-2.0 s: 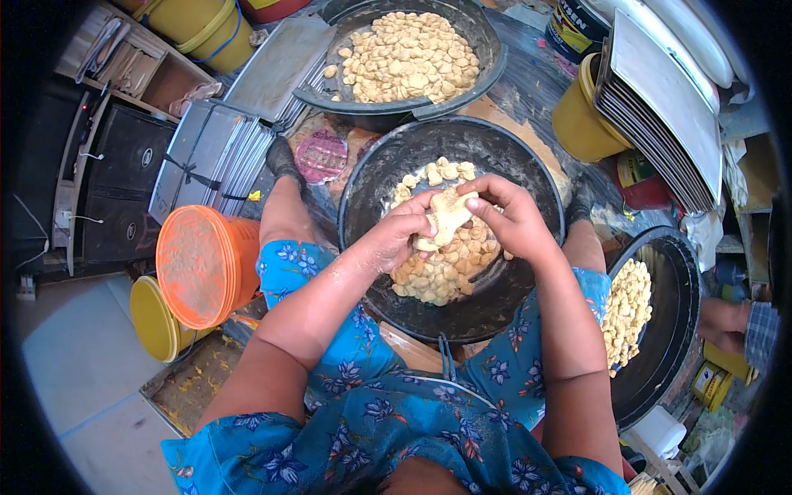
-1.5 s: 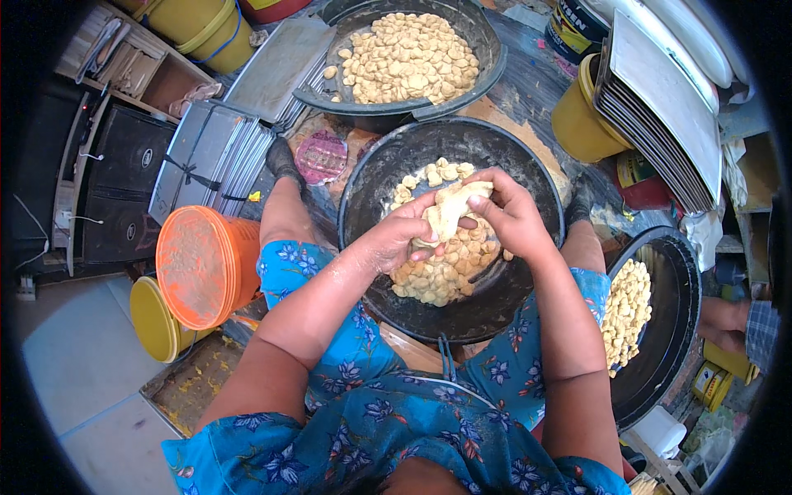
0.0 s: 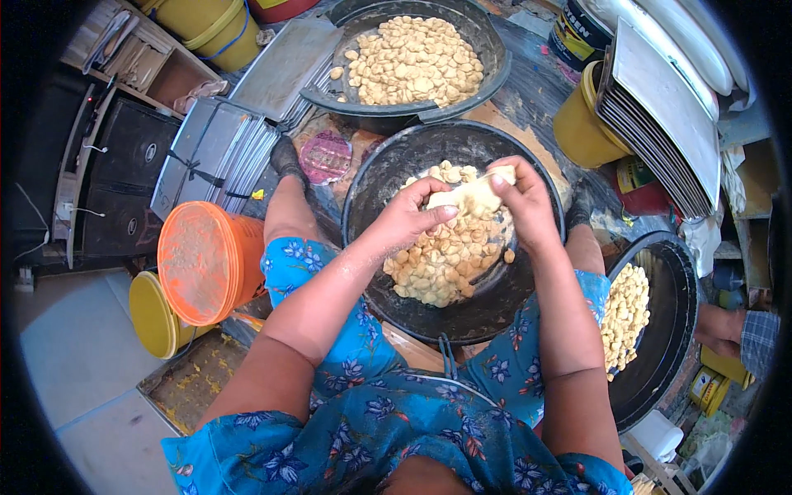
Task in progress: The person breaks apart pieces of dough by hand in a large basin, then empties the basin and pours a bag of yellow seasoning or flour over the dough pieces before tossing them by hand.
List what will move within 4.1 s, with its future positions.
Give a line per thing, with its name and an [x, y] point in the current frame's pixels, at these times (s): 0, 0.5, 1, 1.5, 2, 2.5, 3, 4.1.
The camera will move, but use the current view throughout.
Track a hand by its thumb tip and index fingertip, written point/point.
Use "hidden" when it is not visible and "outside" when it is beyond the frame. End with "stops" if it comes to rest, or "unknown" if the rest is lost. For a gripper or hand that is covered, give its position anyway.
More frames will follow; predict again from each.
lump of pale dough: [473, 194] [474, 179] [480, 179] [460, 194] [457, 195] [409, 164] [391, 189] hidden
left hand: [452, 208]/[452, 197] [449, 208]/[447, 177] [442, 205]/[452, 184] [450, 206]/[457, 185] [444, 199]/[444, 198] [408, 180]/[413, 161] [395, 163]/[400, 164] [415, 240]/[411, 223]
right hand: [492, 175]/[491, 169] [492, 182]/[486, 162] [520, 159]/[520, 146] [474, 179]/[475, 159] [476, 183]/[471, 181] [541, 151]/[532, 141] [531, 158]/[528, 162] [462, 189]/[469, 176]

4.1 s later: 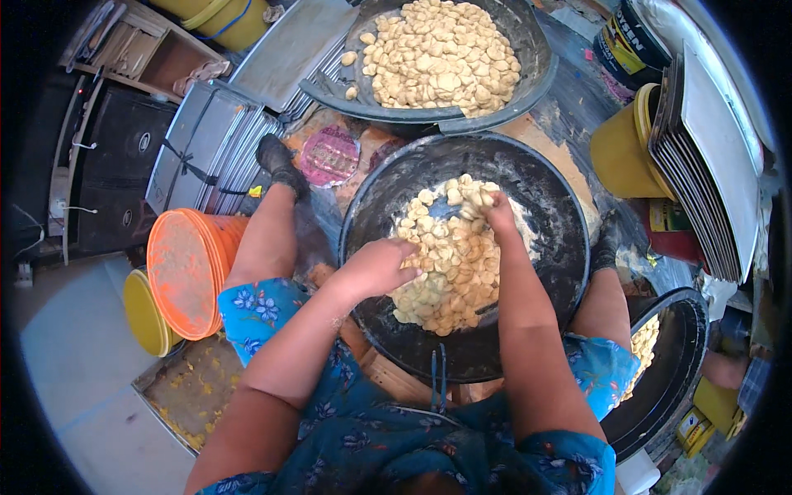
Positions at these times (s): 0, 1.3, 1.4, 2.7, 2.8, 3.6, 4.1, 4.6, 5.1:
lump of pale dough: hidden [450, 231] [446, 230] [454, 245] [463, 235] [466, 242] [504, 228] [458, 235] [396, 226]
left hand: [416, 275]/[414, 251] [423, 254]/[420, 239] [423, 254]/[420, 239] [440, 251]/[450, 222] [443, 244]/[450, 221] [458, 250]/[462, 198] [433, 210]/[428, 209] [462, 251]/[465, 220] [399, 217]/[403, 199]
right hand: [476, 204]/[485, 189] [444, 238]/[468, 222] [438, 241]/[458, 219] [457, 267]/[470, 228] [487, 246]/[491, 222] [488, 243]/[494, 216] [541, 214]/[538, 194] [468, 239]/[470, 212] [524, 216]/[516, 191]

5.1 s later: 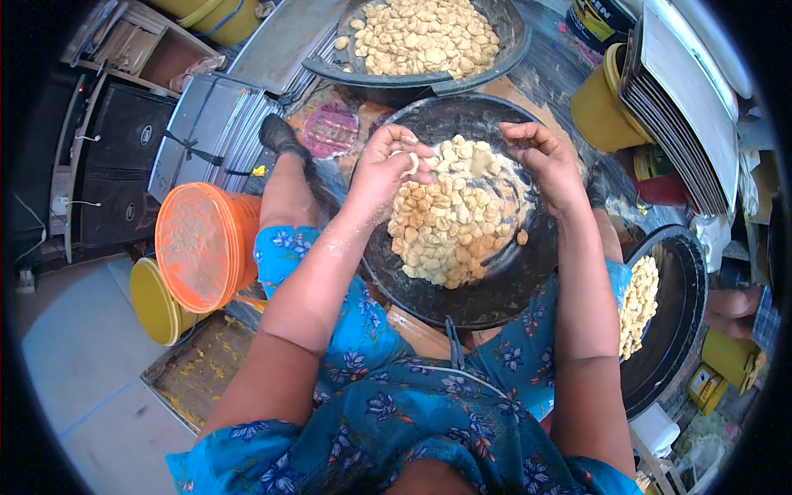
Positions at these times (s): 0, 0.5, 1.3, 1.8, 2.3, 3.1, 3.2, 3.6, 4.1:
left hand: [412, 153]/[414, 139] [408, 174]/[409, 173] [402, 217]/[398, 194] [397, 222]/[395, 197] [393, 242]/[396, 208] [397, 234]/[398, 202] [395, 233]/[394, 201] [404, 235]/[403, 206] [421, 215]/[416, 189]
right hand: [519, 149]/[510, 128] [461, 192]/[480, 182] [403, 250]/[412, 222] [474, 195]/[498, 186] [454, 224]/[462, 196] [478, 200]/[492, 178] [504, 188]/[525, 184] [442, 203]/[462, 196] [445, 186]/[440, 181]

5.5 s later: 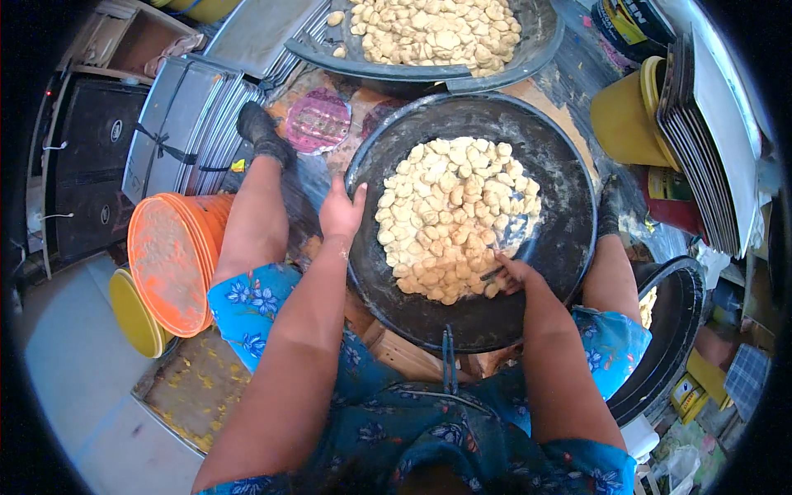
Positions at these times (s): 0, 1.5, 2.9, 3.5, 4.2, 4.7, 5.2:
pile of small dough pieces: [453, 219] [441, 216] [434, 220] [458, 227] [455, 234] [443, 236] [433, 233]
left hand: [372, 182]/[347, 170] [368, 180]/[350, 176] [382, 175]/[367, 172] [444, 186]/[439, 161] [437, 214]/[417, 185] [423, 209]/[405, 189] [416, 226]/[399, 218]
right hand: [499, 251]/[507, 270] [412, 249]/[408, 219] [442, 129]/[448, 139] [521, 197]/[520, 198] [507, 209]/[506, 206] [437, 272]/[439, 250] [456, 253]/[447, 262]

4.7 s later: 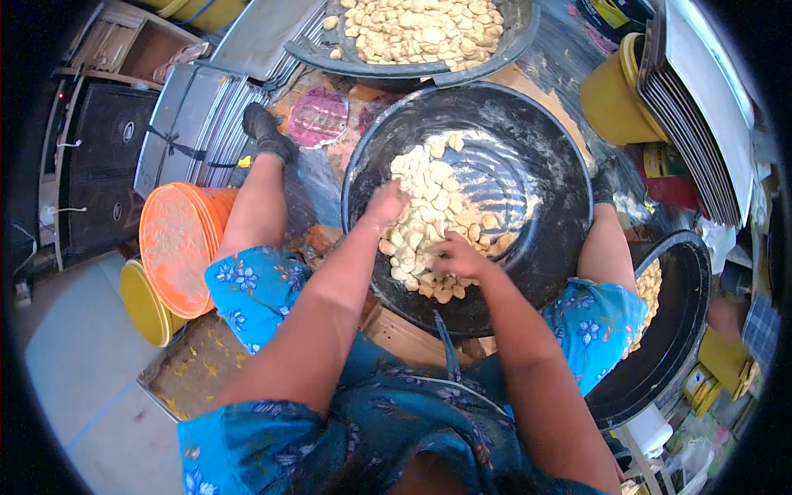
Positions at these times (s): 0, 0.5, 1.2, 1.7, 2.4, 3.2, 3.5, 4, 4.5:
pile of small dough pieces: [433, 223] [424, 222] [432, 223] [433, 220] [440, 213] [441, 205] [435, 212] [433, 210] [443, 230]
left hand: [412, 198]/[394, 181] [406, 214]/[391, 209] [419, 224]/[415, 229] [409, 296]/[412, 238] [465, 213]/[462, 185] [354, 105]/[354, 107] [378, 116]/[383, 111] [361, 122]/[352, 117] [443, 162]/[438, 147]
right hand: [428, 256]/[430, 236] [447, 239]/[441, 250] [453, 236]/[444, 254] [452, 245]/[453, 254] [490, 200]/[456, 196] [499, 167]/[506, 170] [445, 186]/[475, 169] [433, 160]/[448, 141] [470, 211]/[470, 212]

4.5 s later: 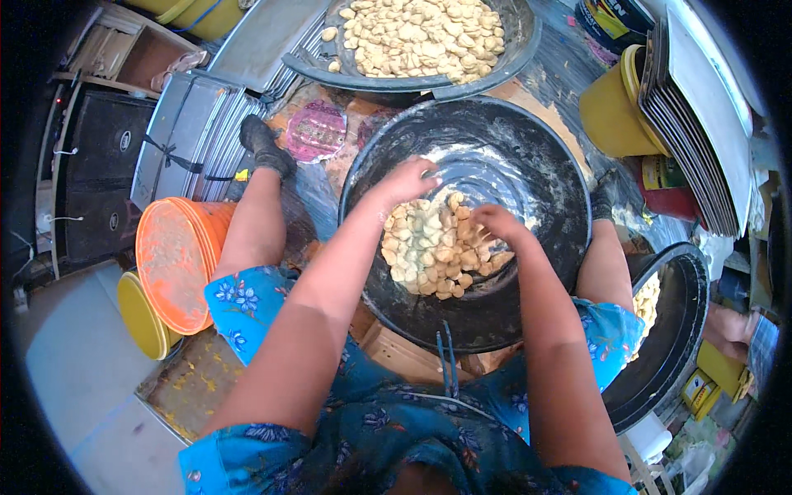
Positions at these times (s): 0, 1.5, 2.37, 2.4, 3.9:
pile of small dough pieces: [439, 245] [426, 254] [440, 235] [439, 232] [447, 266]
left hand: [438, 177]/[433, 161] [425, 284]/[414, 264] [444, 217]/[453, 183] [443, 194]/[457, 153] [409, 277]/[413, 254]
right hand: [466, 225]/[466, 225] [446, 266]/[446, 271] [466, 172]/[443, 178] [474, 141]/[447, 147] [480, 260]/[494, 254]

